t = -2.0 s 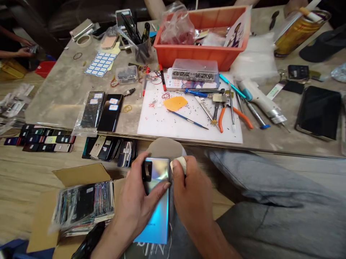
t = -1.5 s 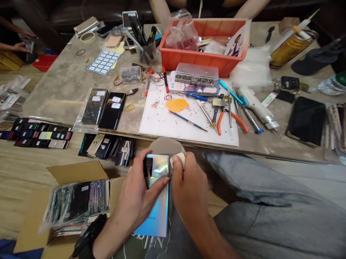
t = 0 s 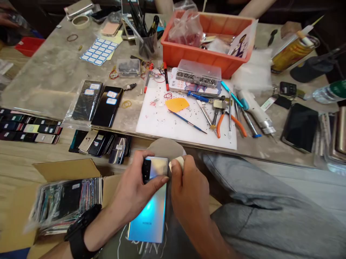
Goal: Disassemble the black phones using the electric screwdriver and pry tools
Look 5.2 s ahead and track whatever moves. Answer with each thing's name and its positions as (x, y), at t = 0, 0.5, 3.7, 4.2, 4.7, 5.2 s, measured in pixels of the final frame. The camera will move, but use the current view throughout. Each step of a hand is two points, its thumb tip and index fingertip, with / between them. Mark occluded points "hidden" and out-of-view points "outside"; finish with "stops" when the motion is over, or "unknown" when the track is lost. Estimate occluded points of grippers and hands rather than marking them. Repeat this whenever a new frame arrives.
left hand: (164, 174)/(152, 157) (165, 172)/(153, 156) outside unknown

